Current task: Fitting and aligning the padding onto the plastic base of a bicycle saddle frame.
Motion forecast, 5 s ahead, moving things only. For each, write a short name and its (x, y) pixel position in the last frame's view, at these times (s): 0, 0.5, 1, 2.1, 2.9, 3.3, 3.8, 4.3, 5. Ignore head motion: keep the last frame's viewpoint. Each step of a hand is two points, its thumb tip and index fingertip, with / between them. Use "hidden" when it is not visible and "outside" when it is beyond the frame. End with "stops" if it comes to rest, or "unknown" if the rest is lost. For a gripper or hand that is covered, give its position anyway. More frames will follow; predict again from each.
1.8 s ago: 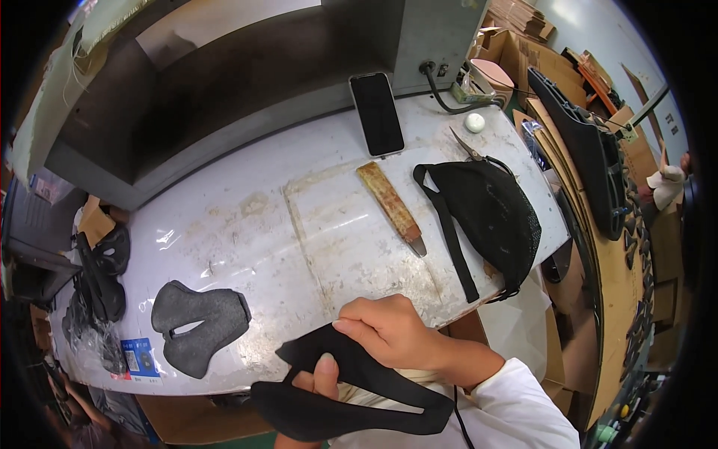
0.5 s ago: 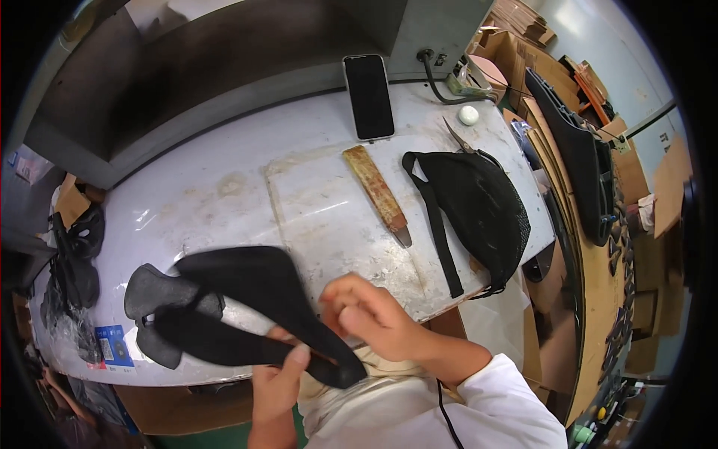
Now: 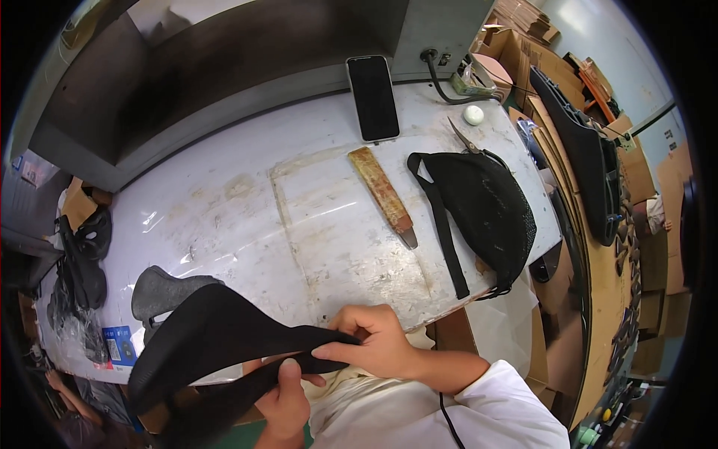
black padded bicycle saddle: (230, 359) (259, 389) (349, 383) (360, 377) (249, 33) stops
black padded bicycle saddle: (142, 108) (142, 108) (142, 108) hidden (132, 109) (137, 136) (301, 391) (323, 385) (321, 380)
left hand: (285, 361)/(255, 328) (282, 354)/(288, 331) (299, 333)/(314, 349) (309, 325)/(319, 326) (164, 150)/(156, 119) (151, 155)/(141, 148) (328, 367)/(321, 339) (367, 380)/(359, 366) (315, 368)/(316, 354)
right hand: (324, 356)/(334, 333) (353, 337)/(355, 293) (324, 337)/(326, 307) (334, 319)/(341, 337) (402, 288)/(397, 296) (411, 279)/(408, 288) (343, 335)/(347, 320) (359, 343)/(373, 342) (314, 335)/(321, 346)

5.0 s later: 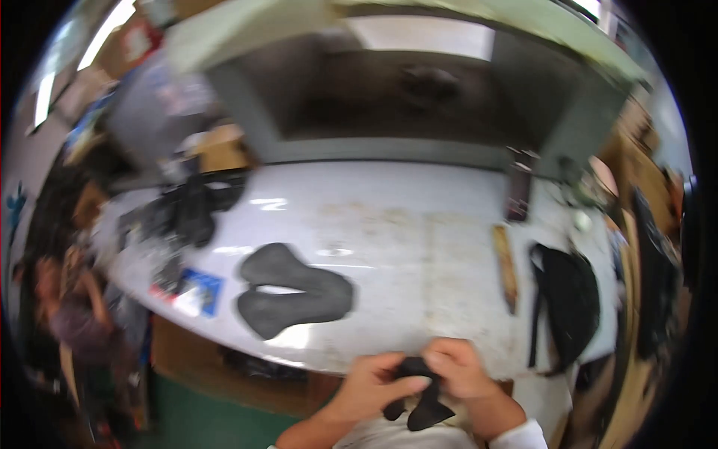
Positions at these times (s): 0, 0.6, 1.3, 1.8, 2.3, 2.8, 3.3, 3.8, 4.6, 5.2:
black padded bicycle saddle: (418, 393) (434, 389) (434, 393) (419, 393) (395, 393) (397, 396) (438, 392) (438, 393) (432, 395) (420, 361)
left hand: (418, 381)/(420, 372) (403, 360)/(406, 352) (402, 363)/(402, 351) (377, 363)/(380, 345) (350, 355)/(354, 341) (354, 362)/(361, 350) (411, 368)/(408, 353) (414, 357)/(413, 371) (399, 371)/(408, 378) (414, 377)/(391, 351)
right hand: (429, 356)/(427, 367) (422, 368)/(420, 377) (423, 412)/(429, 414) (427, 434)/(446, 422) (501, 254)/(516, 242) (455, 291)/(459, 276) (417, 383)/(414, 368) (431, 384)/(424, 378) (436, 354)/(426, 352) (416, 382)/(406, 350)

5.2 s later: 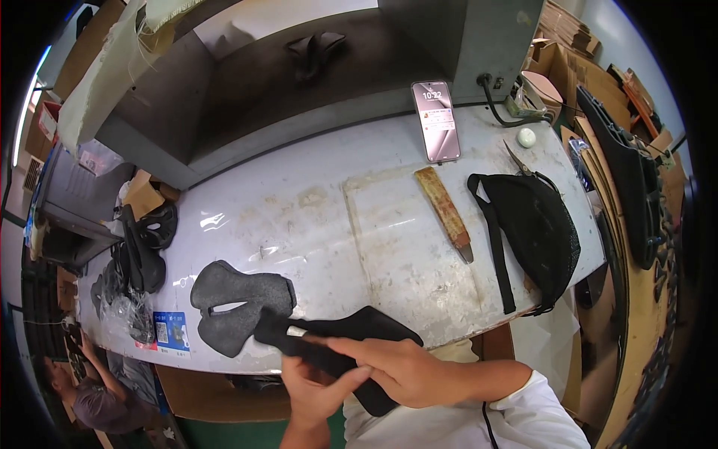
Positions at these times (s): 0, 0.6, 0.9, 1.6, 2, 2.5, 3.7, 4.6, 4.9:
black padded bicycle saddle: (342, 350) (350, 328) (346, 336) (306, 342) (328, 366) (330, 391) (337, 372) (380, 374) (373, 353)
left hand: (355, 364)/(324, 343) (367, 370)/(376, 346) (355, 369)/(377, 356) (373, 375)/(360, 354) (394, 372)/(378, 336) (361, 398)/(357, 365) (349, 356)/(369, 350) (313, 342)/(346, 338) (326, 348)/(323, 352)
right hand: (361, 368)/(333, 340) (372, 358)/(347, 328) (367, 345)/(345, 326) (393, 320)/(400, 281) (375, 356)/(374, 332) (381, 354)/(402, 360) (385, 338)/(387, 356) (415, 332)/(403, 350) (414, 326)/(420, 323)

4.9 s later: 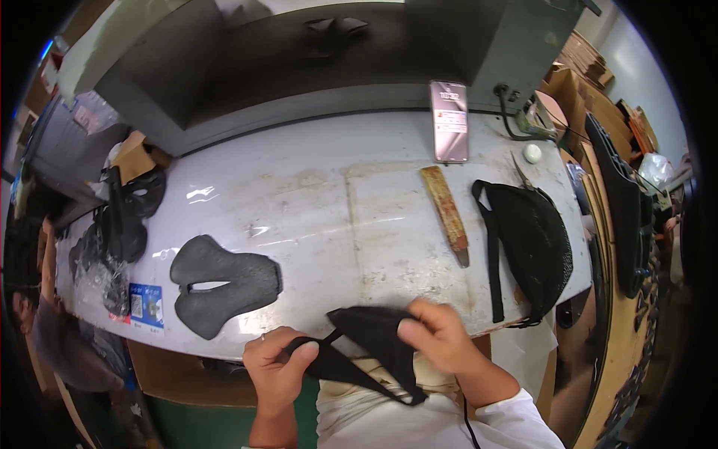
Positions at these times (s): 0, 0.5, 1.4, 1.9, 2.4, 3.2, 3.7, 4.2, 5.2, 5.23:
black padded bicycle saddle: (361, 350) (400, 333) (404, 327) (353, 352) (386, 346) (383, 352) (381, 348) (389, 326) (321, 276) (314, 274)
left hand: (312, 341)/(308, 344) (358, 349)/(340, 345) (347, 340)/(345, 346) (318, 339)/(330, 353) (331, 337)/(341, 356) (350, 329)/(356, 352) (341, 327)/(351, 334) (404, 362)/(376, 321) (297, 334)/(340, 349) (287, 335)/(335, 345)
right hand: (406, 325)/(411, 323) (364, 371)/(363, 321) (372, 359)/(367, 332) (361, 364)/(355, 332) (390, 354)/(392, 298) (385, 351)/(384, 288) (387, 335)/(388, 278) (397, 302)/(400, 257) (387, 371)/(373, 321) (369, 374)/(366, 327)

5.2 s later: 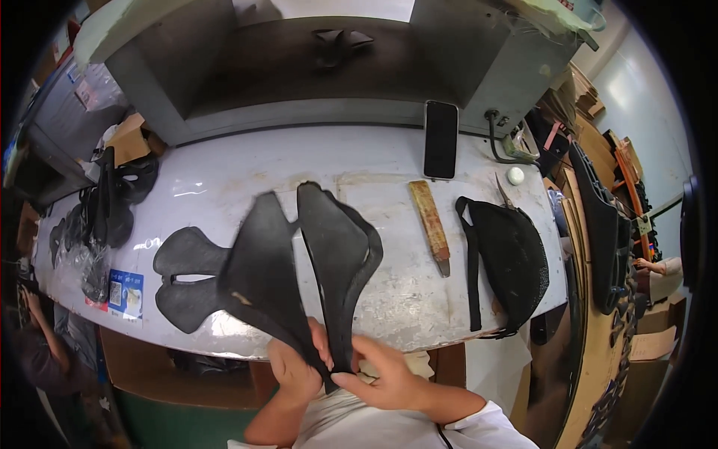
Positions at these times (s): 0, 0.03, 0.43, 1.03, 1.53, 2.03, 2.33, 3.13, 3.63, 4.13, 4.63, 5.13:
black padded bicycle saddle: (305, 275) (298, 273) (194, 386) hidden hidden hidden hidden hidden hidden hidden hidden hidden
black plastic saddle base: hidden hidden hidden hidden hidden hidden (640, 322) (266, 310) (306, 325) (300, 330) (296, 348) (304, 344)
left hand: (279, 330)/(320, 348) (270, 331)/(315, 344) (296, 318)/(310, 332) (327, 320)/(324, 333) (355, 314)/(348, 317) (359, 318)/(351, 316) (356, 324)/(349, 323) (283, 339)/(258, 277) (338, 344)/(303, 288) (339, 353)/(300, 290) (326, 360)/(286, 300) (334, 361)/(298, 296)
right hand: (367, 369)/(354, 321) (348, 373)/(346, 327) (312, 416)/(287, 387) (566, 318)/(560, 318) (598, 364)/(595, 361) (621, 343)/(615, 345) (614, 338)/(608, 341) (365, 375)/(372, 370) (305, 360)/(303, 334) (317, 355)/(309, 340) (318, 375)/(313, 362) (323, 371)/(318, 353)

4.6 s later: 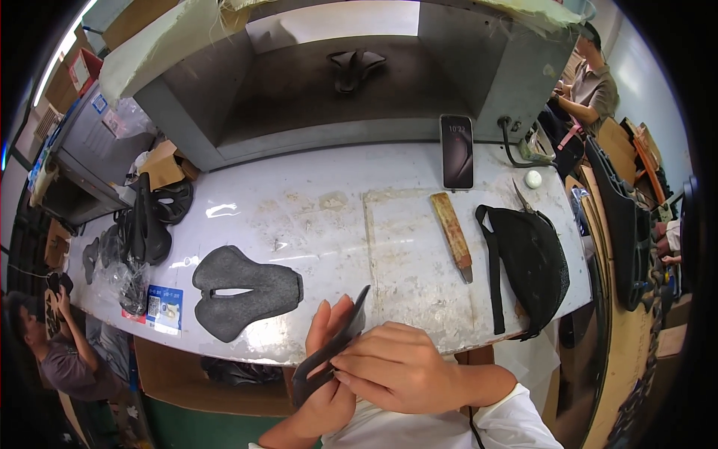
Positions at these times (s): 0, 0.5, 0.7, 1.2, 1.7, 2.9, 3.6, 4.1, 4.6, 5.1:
black plastic saddle base: (331, 348) (337, 344) (338, 344) (326, 335) (324, 342) (365, 323) (368, 324) (362, 323) (362, 322) (375, 316)
left hand: (357, 359)/(322, 305) (365, 361)/(333, 303) (367, 361)/(335, 302) (316, 344)/(315, 295) (339, 357)/(325, 299) (372, 355)/(371, 336) (278, 304)/(275, 299) (291, 299)/(285, 295) (293, 298)/(289, 298) (270, 295)/(270, 295)
right hand: (350, 372)/(345, 359) (355, 369)/(350, 351) (361, 373)/(352, 355) (379, 358)/(374, 350) (370, 367)/(363, 356) (493, 361)/(492, 355) (389, 344)/(389, 333) (365, 346)/(364, 335) (349, 348)/(348, 336) (316, 342)/(312, 334)

